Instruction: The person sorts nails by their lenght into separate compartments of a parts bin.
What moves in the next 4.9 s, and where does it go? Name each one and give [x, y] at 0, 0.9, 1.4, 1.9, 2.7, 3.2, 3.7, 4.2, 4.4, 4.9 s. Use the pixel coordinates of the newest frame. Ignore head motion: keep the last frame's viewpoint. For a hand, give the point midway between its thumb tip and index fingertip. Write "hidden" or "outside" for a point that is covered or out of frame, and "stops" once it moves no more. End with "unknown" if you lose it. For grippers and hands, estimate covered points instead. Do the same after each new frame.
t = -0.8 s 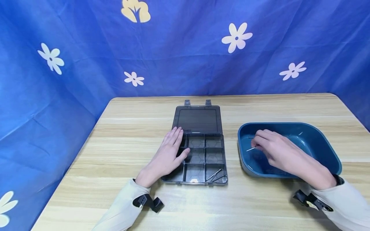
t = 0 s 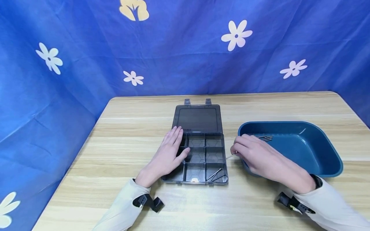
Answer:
long steel nail: [231, 156] [212, 176] [216, 175] stops
long steel nail: [264, 137] [264, 137] [264, 137] hidden hidden hidden hidden [261, 150] [262, 151] [269, 139]
right hand: [226, 153] [206, 171] [216, 159] [227, 151] [246, 140] [248, 143] [250, 149] [254, 153] [254, 153] [261, 141]

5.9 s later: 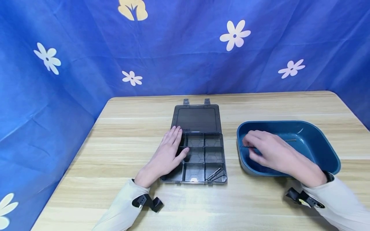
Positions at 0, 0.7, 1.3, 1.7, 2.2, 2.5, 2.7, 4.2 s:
long steel nail: [249, 147] [227, 159] [211, 176] [216, 176] stops
right hand: [238, 149] [219, 160] [206, 171] [220, 160] [252, 145] [265, 141] [271, 139] [283, 149]

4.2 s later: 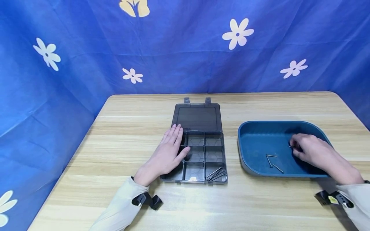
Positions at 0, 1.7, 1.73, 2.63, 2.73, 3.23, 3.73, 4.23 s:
short steel nail: [292, 147] [260, 145] [260, 145] [236, 150] [235, 150] [226, 153] [210, 163] hidden
right hand: [284, 149] [252, 147] [251, 147] [228, 151] [227, 151] [217, 154] [201, 165] [189, 172]

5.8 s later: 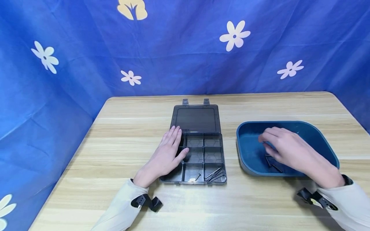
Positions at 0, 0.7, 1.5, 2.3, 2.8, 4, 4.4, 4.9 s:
short steel nail: [270, 156] [270, 156] [270, 155] [266, 150] [257, 147] [207, 163] [200, 165] [192, 168]
right hand: [253, 145] [261, 155] [261, 157] [258, 153] [249, 149] [199, 164] [188, 168] [186, 169]

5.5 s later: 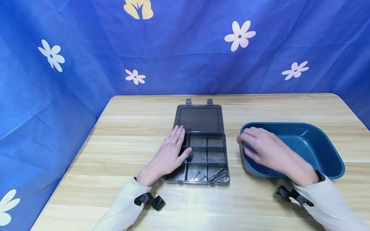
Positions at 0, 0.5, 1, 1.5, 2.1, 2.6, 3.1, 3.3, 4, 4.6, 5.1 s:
short steel nail: [272, 163] [272, 163] [272, 163] [269, 162] [252, 162] [258, 154] [263, 154] [263, 154] [262, 148] [245, 149] [224, 156]
right hand: [231, 146] [257, 148] [265, 163] [258, 170] [242, 166] [253, 155] [259, 155] [260, 156] [257, 150] [240, 150] [219, 155]

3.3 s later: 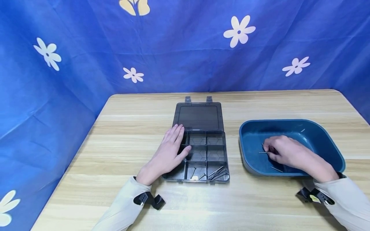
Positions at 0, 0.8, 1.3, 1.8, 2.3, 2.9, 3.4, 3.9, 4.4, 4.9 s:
short steel nail: [264, 152] [262, 147] [245, 147] [224, 155] [204, 167] [200, 171] stops
right hand: [260, 154] [257, 148] [240, 148] [218, 154] [198, 165] [195, 164] [239, 148] [258, 163] [267, 168] [267, 166]

